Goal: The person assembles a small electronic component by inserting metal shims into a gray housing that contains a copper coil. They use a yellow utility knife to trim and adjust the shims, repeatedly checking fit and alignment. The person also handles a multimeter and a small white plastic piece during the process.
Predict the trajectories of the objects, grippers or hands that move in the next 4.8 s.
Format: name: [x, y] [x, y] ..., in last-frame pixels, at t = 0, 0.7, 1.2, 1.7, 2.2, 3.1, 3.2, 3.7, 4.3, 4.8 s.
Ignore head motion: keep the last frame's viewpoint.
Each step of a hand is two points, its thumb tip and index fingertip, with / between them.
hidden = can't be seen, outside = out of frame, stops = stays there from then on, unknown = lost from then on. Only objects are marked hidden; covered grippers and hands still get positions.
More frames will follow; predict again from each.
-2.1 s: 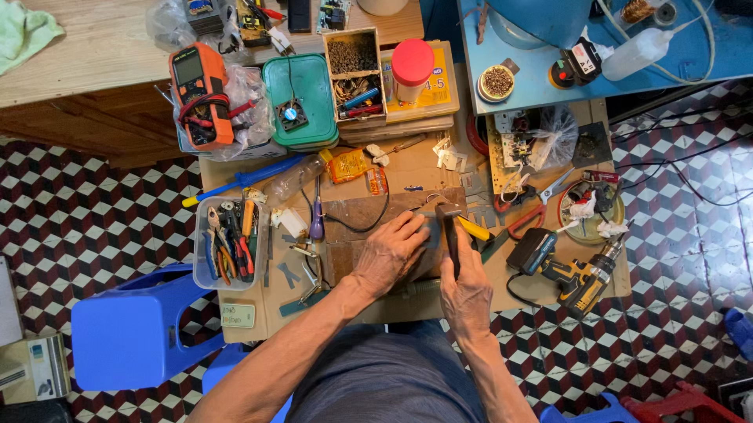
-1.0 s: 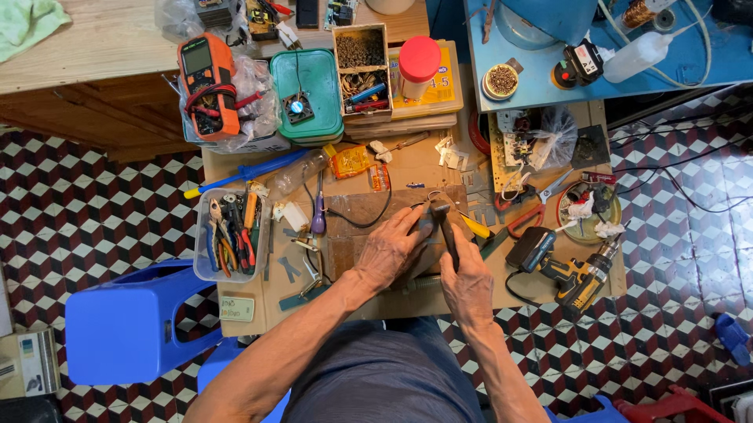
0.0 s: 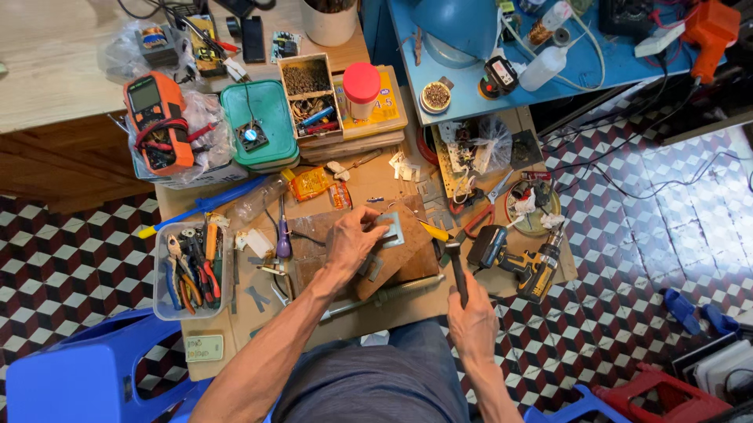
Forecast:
wooden-handled hammer: [458, 274] [483, 266] stops
E-shaped metal shim: [387, 228] [441, 192] [428, 182] [429, 169] [430, 169] [436, 188] [436, 187] [436, 194] [387, 202] [358, 206]
left hand: [386, 231]/[377, 218] [435, 198]/[431, 191] [420, 178]/[419, 175] [422, 177]/[421, 165] [427, 178]/[420, 171] [422, 182]/[419, 175] [414, 179]/[416, 175] [446, 190]/[434, 172] [372, 198]/[381, 198] [195, 224]/[227, 223]
right hand: [455, 290]/[463, 270] [453, 197]/[448, 188] [441, 179]/[435, 184] [441, 171]/[438, 162] [437, 174]/[436, 162] [445, 172]/[440, 177] [447, 172]/[442, 175] [444, 185]/[435, 182] [399, 194]/[397, 197] [360, 189]/[359, 189]

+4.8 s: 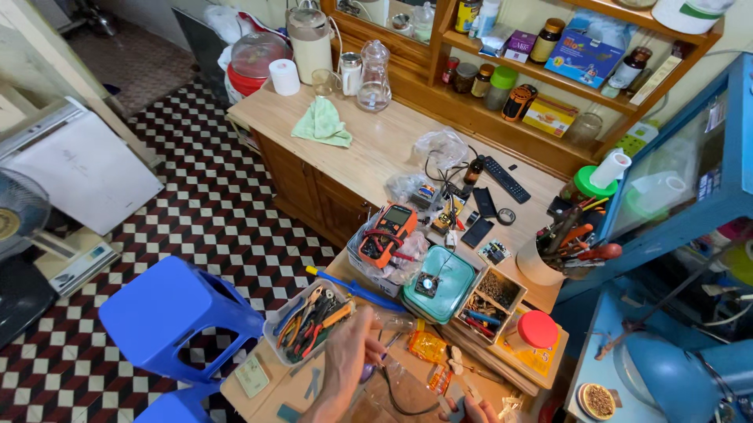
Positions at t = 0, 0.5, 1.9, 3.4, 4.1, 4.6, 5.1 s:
small transformer with copper coil: [424, 194] [424, 194] [424, 194] [424, 194] [408, 196] [410, 204] [410, 205]
E-shaped metal shim: [456, 408] [417, 384] outside [278, 343] [328, 229] [369, 196] [357, 202]
left hand: [366, 315]/[376, 328] [327, 242]/[338, 250] [270, 404]/outside [292, 277]/[290, 294] [404, 187]/[411, 188] [406, 196]/[410, 202] [396, 214]/[413, 200]
right hand: [472, 397]/[470, 395] [429, 380]/[428, 366] outside [299, 344]/[292, 336] [335, 233]/[334, 232] [378, 199]/[375, 197] [367, 207]/[363, 205]

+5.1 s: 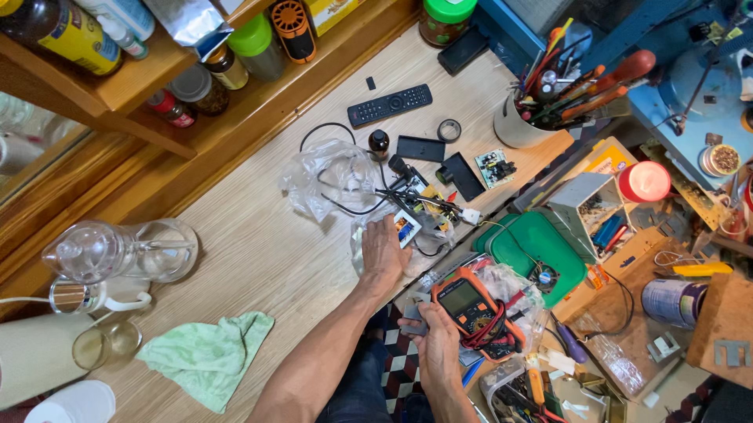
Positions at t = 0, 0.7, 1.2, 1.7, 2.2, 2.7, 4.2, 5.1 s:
small transformer with copper coil: [405, 228] [398, 228] [402, 224] [394, 220] [332, 270] [323, 300] outside outside
E-shaped metal shim: [414, 320] [424, 321] [421, 320] [413, 325] [450, 224] [422, 240] outside outside
clear plastic bag: [367, 243] [367, 243] [367, 243] [367, 243] [399, 243] [384, 243] outside [630, 302]
left hand: [410, 250]/[392, 218] [406, 247]/[386, 214] [410, 242]/[394, 208] [401, 239]/[385, 197] [343, 285]/[319, 243] [340, 312]/[308, 273] outside outside
right hand: [425, 306]/[419, 309] [434, 314]/[427, 313] [432, 316]/[423, 316] [423, 313]/[416, 318] [458, 219]/[453, 217] [432, 227]/[427, 231] outside outside

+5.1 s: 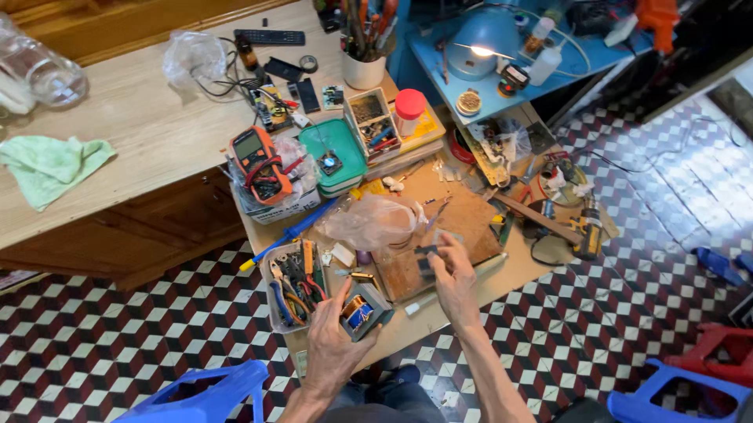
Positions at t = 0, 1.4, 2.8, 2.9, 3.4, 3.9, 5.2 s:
small transformer with copper coil: [362, 313] [465, 229] [458, 212] stops
E-shaped metal shim: [428, 261] [513, 215] [487, 192] [488, 192] [498, 179] [495, 187] [466, 213]
left hand: [379, 330]/[347, 280] [476, 236]/[445, 207] [481, 213]/[453, 212] [483, 214]/[453, 215] [480, 226]/[444, 215] [478, 226]/[444, 214] [463, 227]/[442, 208]
right hand: [431, 255]/[431, 252] [521, 216]/[512, 213] [497, 187]/[487, 189] [497, 188]/[487, 189] [509, 182]/[501, 175] [509, 191]/[500, 190] [475, 221]/[474, 222]

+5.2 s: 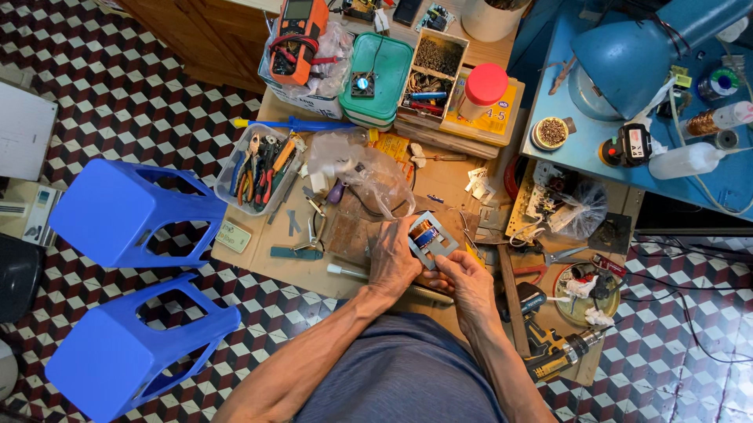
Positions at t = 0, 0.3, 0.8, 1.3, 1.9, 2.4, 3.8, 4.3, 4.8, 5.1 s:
E-shaped metal shim: hidden hidden hidden hidden [491, 221] [491, 221] [465, 198] [485, 203] [451, 195] [426, 207]
left hand: [424, 253]/[418, 218] [424, 254]/[418, 217] [413, 255]/[415, 216] [426, 263]/[418, 214] [429, 252]/[414, 217] [423, 256]/[421, 220] [400, 257]/[424, 215] [408, 260]/[430, 210] [436, 256]/[383, 212] [441, 254]/[395, 221]
right hand: [440, 258]/[442, 258] [440, 254]/[437, 260] [446, 248]/[438, 266] [443, 244]/[436, 262] [491, 269]/[491, 275] [497, 272]/[512, 263] [463, 206]/[480, 198] [494, 204]/[489, 208] [468, 197]/[461, 193] [441, 201]/[434, 197]

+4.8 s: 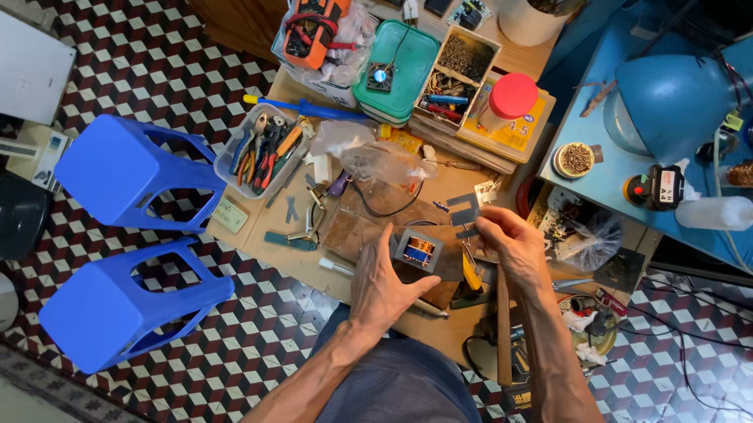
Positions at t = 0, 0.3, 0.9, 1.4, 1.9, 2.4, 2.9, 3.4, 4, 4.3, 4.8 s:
E-shaped metal shim: [464, 216] [434, 224] [438, 243] [437, 247] [435, 247] [432, 248] [430, 251] hidden hidden hidden hidden
E-shaped metal shim: hidden hidden hidden [499, 239] [499, 239] [499, 239] [499, 239] [499, 239] [481, 198] [488, 203] [501, 226]
left hand: [434, 282]/[385, 224] [440, 280]/[397, 236] [422, 286]/[414, 230] [424, 283]/[409, 242] [426, 283]/[409, 241] [426, 285]/[408, 240] [423, 285]/[409, 236] [420, 282]/[410, 233] [422, 279]/[406, 227] [430, 290]/[401, 219] [473, 206]/[478, 199]
right hand: [481, 222]/[475, 215] [451, 221]/[445, 214] [456, 242]/[447, 239] [454, 249]/[446, 243] [454, 249]/[447, 242] [446, 255]/[441, 247] [442, 259]/[441, 249] [446, 275]/[448, 244] [474, 202]/[488, 196] [499, 208]/[498, 204] [531, 229]/[514, 222]

